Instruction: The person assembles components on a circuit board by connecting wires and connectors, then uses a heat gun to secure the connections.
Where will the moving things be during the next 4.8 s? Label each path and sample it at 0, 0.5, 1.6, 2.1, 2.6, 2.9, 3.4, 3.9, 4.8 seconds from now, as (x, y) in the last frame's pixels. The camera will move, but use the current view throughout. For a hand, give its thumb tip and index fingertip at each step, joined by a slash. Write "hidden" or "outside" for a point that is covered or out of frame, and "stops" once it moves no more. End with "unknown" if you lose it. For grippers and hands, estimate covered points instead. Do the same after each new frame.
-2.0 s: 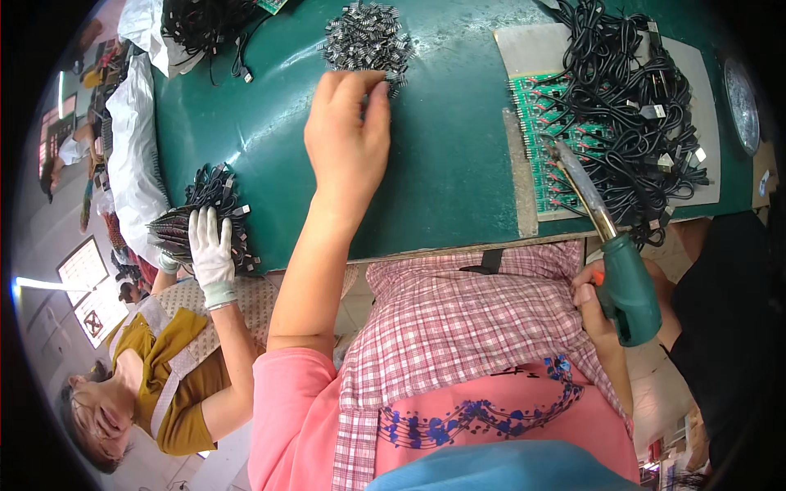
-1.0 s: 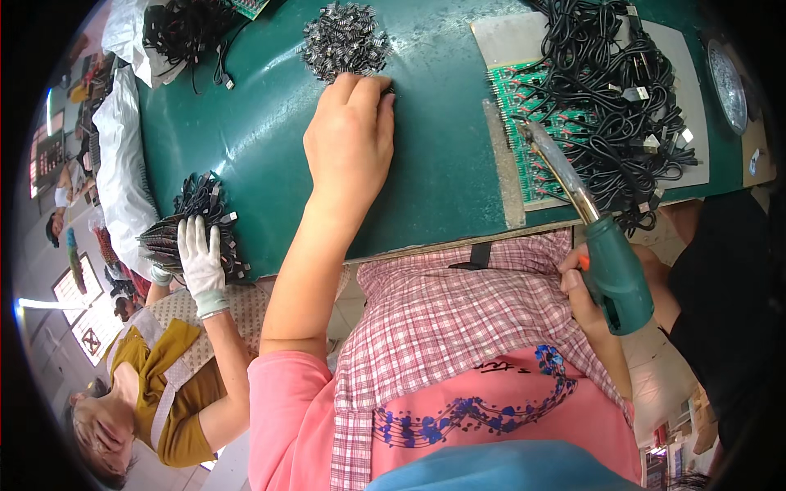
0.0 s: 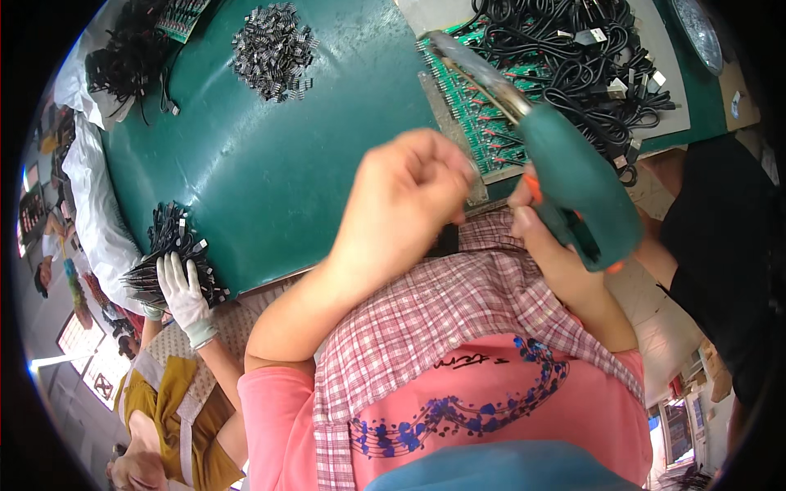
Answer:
green soldering gun with orange trigger: (555, 145) (579, 228) (578, 234) (572, 239) (578, 240) (600, 244) (728, 187) (592, 247) (591, 244)
small black component with metal legs: (472, 160) (462, 130) (460, 131) (466, 135) (470, 133) (487, 141) (460, 143) (467, 145) hidden
left hand: (467, 176)/(470, 177) (452, 129)/(450, 142) (445, 134)/(447, 145) (459, 129)/(454, 143) (459, 134)/(458, 146) (478, 139)/(474, 151) (451, 140)/(454, 153) (461, 141)/(456, 156) unknown
right hand: (513, 216)/(517, 198) (543, 262)/(540, 250) (538, 267)/(540, 246) (545, 265)/(549, 260) (545, 272)/(550, 256) (564, 272)/(568, 249) (668, 207)/(677, 178) (551, 283)/(554, 264) (547, 282)/(551, 262)

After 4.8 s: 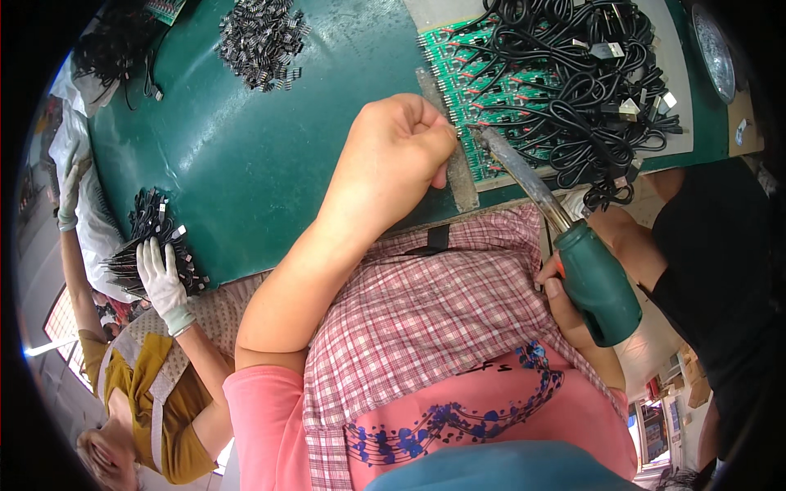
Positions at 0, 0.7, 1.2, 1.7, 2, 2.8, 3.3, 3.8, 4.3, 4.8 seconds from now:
green soldering gun with orange trigger: (582, 247) (577, 248) (579, 248) (575, 246) (613, 256) (621, 213) (612, 196) (596, 194) (562, 140) (536, 124)
small black component with metal legs: hidden hidden hidden hidden hidden hidden hidden hidden (451, 165) (490, 194)
right hand: (534, 282)/(539, 262) (534, 282)/(541, 258) (537, 279)/(541, 259) (535, 274)/(543, 253) (564, 279)/(568, 266) (567, 254)/(580, 221) (551, 242)/(562, 201) (540, 240)/(538, 218) (507, 218)/(514, 162) (491, 210)/(491, 176)

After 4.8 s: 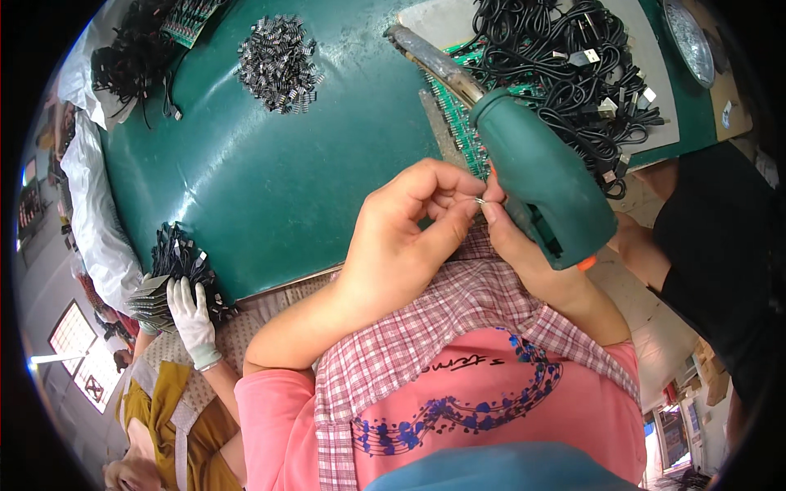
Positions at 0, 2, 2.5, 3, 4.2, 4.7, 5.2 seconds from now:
green soldering gun with orange trigger: (516, 135) (573, 257) (579, 261) (585, 263) (544, 169) (508, 154) (589, 254)
small black component with metal legs: (479, 201) (463, 157) (464, 157) (465, 156) hidden hidden hidden
small black component with metal legs: hidden hidden hidden hidden (474, 196) (487, 211) (472, 176)
left hand: (467, 204)/(468, 189) (456, 155)/(452, 171) (456, 155)/(453, 172) (456, 155)/(453, 169) (461, 199)/(464, 187) (473, 221)/(470, 218) (463, 176)/(462, 190)
right hand: (482, 217)/(479, 185) (537, 287)/(546, 260) (539, 292)/(546, 271) (542, 292)/(545, 277) (503, 232)/(501, 209) (490, 231)/(496, 191) (544, 288)/(547, 264)

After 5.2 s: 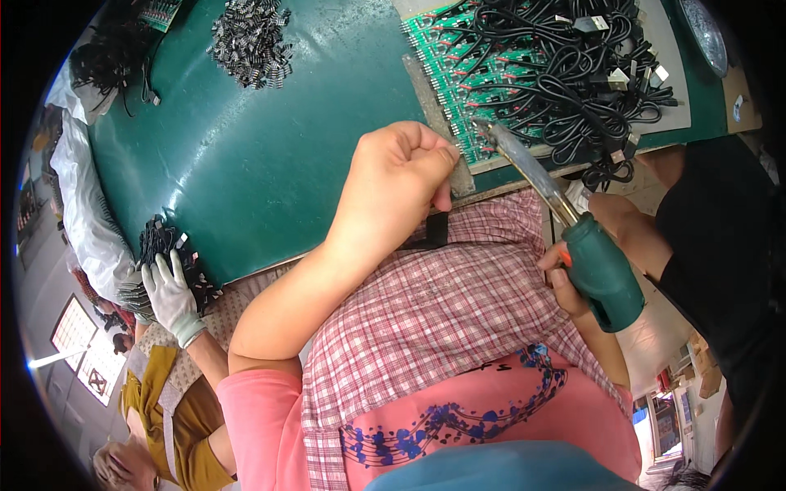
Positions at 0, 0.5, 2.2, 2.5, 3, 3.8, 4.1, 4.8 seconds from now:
green soldering gun with orange trigger: (589, 238) (577, 246) (571, 252) (590, 255) (582, 222) (575, 206) (537, 124) (568, 188)
small black component with metal legs: hidden hidden hidden hidden hidden (337, 73) (486, 183) (454, 174)
left hand: (453, 150)/(452, 166) (453, 143)/(450, 159) (458, 144)/(454, 161) (457, 143)/(454, 159) (284, 31)/(281, 17) (320, 72)/(333, 67) (463, 178)/(471, 168) (449, 174)/(450, 179)
right hand: (541, 271)/(544, 247) (542, 278)/(549, 250) (548, 268)/(548, 267) (549, 272)/(551, 265) (552, 251)/(548, 247) (542, 238)/(542, 228) (494, 204)/(500, 173) (526, 240)/(531, 205)

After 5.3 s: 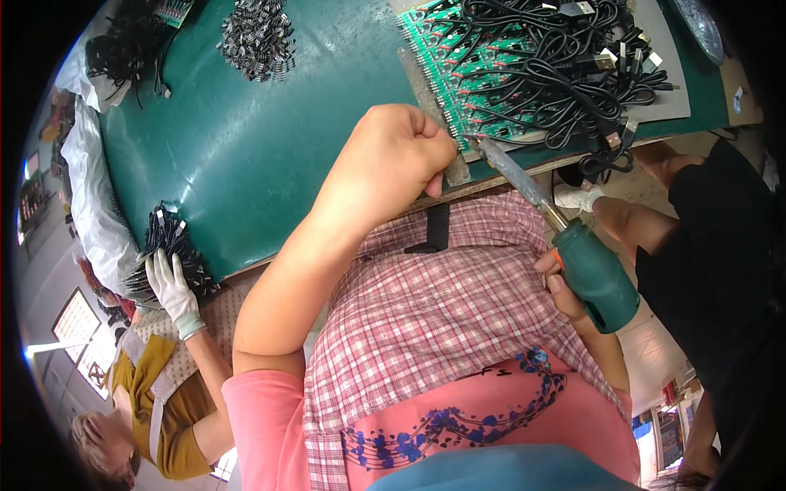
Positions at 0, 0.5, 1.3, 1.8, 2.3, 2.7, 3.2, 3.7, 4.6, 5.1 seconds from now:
green soldering gun with orange trigger: (580, 243) (578, 247) (575, 248) (579, 254) (575, 254) (572, 253) (577, 259) (627, 225) (717, 140) hidden
left hand: (443, 150)/(440, 173) (451, 145)/(440, 164) (442, 149)/(437, 172) (453, 145)/(442, 164) (449, 146)/(444, 163) (450, 145)/(445, 160) (450, 145)/(445, 161) (448, 148)/(443, 164) (427, 146)/(437, 157) (391, 117)/(408, 122)
right hand: (542, 275)/(550, 244) (539, 276)/(542, 262) (541, 278)/(548, 263) (542, 277)/(552, 270) unknown

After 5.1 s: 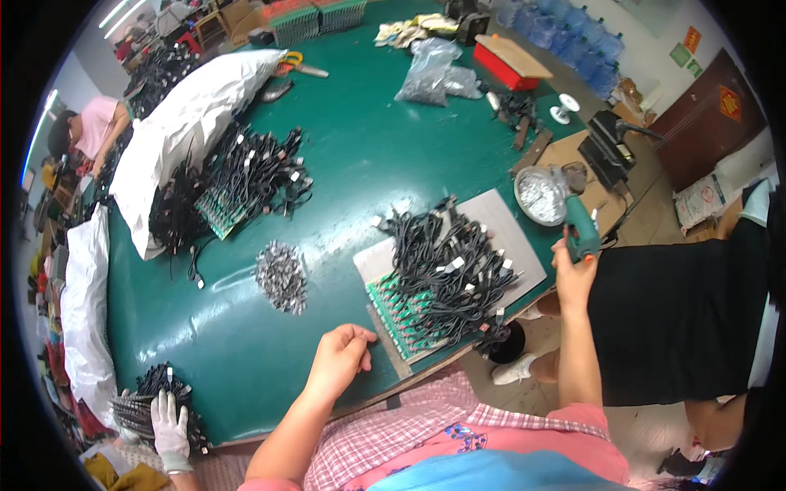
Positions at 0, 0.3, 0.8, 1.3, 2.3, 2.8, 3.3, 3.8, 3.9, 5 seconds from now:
green soldering gun with orange trigger: (577, 215) (576, 271) (493, 371) (495, 371) (496, 370) (578, 300) (578, 236) (503, 369) (500, 369) (574, 254)
left hand: (363, 339)/(373, 342) (364, 329)/(372, 334) (386, 326)/(384, 338) (390, 325)/(385, 338) (391, 325)/(387, 338) (390, 325)/(386, 338) (384, 322)/(383, 337) (387, 322)/(383, 336) (388, 322)/(384, 335) (354, 327)/(360, 338)
right hand: (559, 242)/(562, 237) (547, 315)/(552, 287) (520, 373)/(527, 347) (523, 368)/(531, 344) (529, 363)/(539, 344) (553, 335)/(563, 318) (558, 281)/(564, 265) (538, 365)/(547, 342) (535, 366)/(545, 342) (541, 295)/(547, 265)

